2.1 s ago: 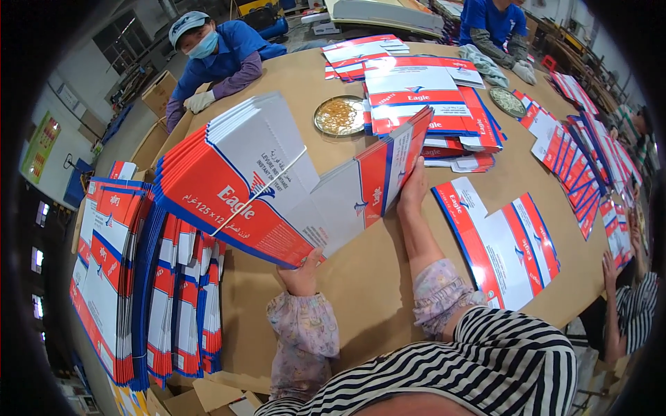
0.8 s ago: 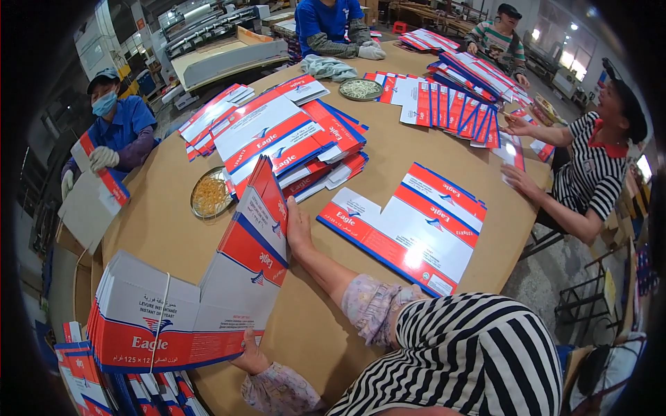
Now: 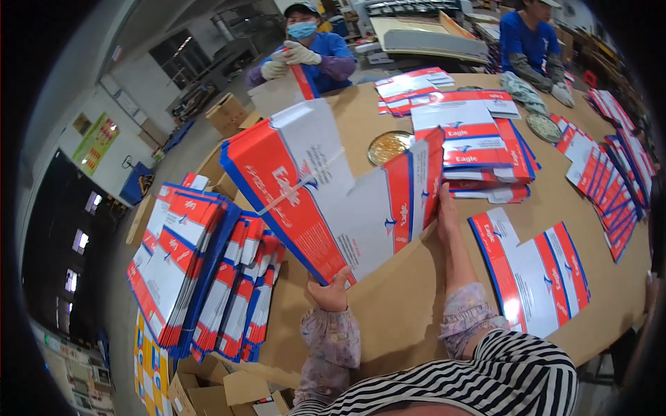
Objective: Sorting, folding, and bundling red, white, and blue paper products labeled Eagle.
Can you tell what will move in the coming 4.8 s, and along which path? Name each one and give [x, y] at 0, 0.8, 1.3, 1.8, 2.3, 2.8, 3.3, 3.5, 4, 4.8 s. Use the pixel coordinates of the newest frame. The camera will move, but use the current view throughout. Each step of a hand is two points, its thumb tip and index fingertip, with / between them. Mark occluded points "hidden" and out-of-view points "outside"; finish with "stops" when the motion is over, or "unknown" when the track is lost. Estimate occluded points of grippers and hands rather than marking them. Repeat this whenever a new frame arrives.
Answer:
rubber-banded bundle of flat Eagle cartons: [338, 203] [271, 229] [130, 239] [133, 251] [142, 249] [142, 254] [148, 254] [153, 243] stops
left hand: [348, 267]/[325, 256] [211, 247]/[214, 252] [75, 240]/[87, 234] [109, 261]/[117, 259] [125, 276]/[123, 265] [121, 285]/[116, 278] [125, 282]/[119, 276] [118, 316]/[112, 307] [370, 284]/[363, 269] [389, 252]/[388, 248]
right hand: [443, 183]/[427, 183] [406, 250]/[390, 216] [146, 251]/[145, 229] [129, 293]/[131, 280] [137, 298]/[138, 306] [150, 287]/[149, 293] [172, 285]/[180, 301] [301, 285]/[299, 298] [359, 269]/[351, 275] [393, 247]/[383, 243]

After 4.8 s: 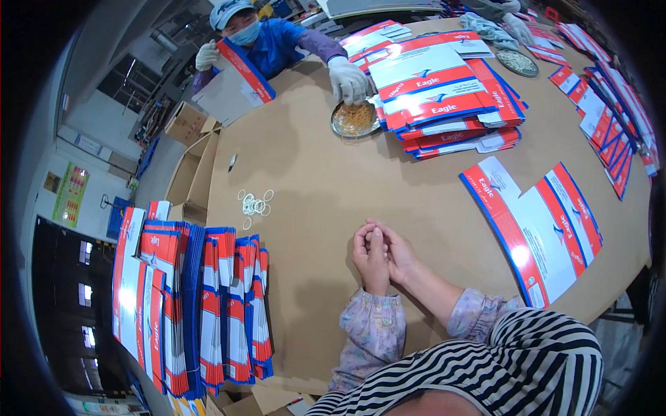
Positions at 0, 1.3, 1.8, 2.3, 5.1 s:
left hand: [377, 232]/[375, 227] [358, 233]/[368, 231] [372, 236]/[367, 226] [376, 236]/[346, 223] [380, 238]/[373, 234]
right hand: [380, 224]/[368, 222] [372, 225]/[366, 230] [376, 226]/[363, 227] [374, 218]/[377, 199] [373, 232]/[360, 228]

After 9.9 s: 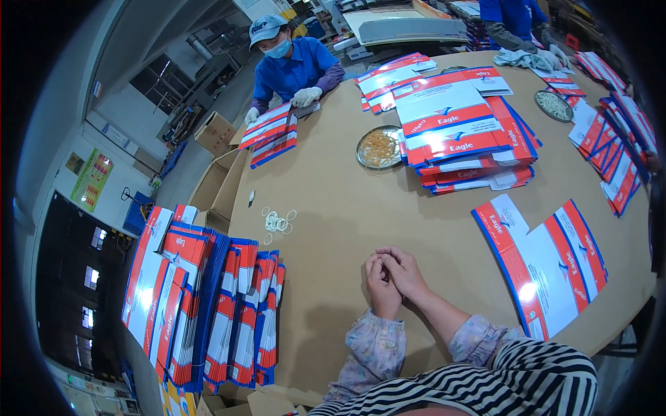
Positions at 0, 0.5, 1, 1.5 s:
left hand: [392, 264]/[389, 259] [394, 264]/[390, 258] [393, 265]/[389, 262] [203, 355]/[147, 327]

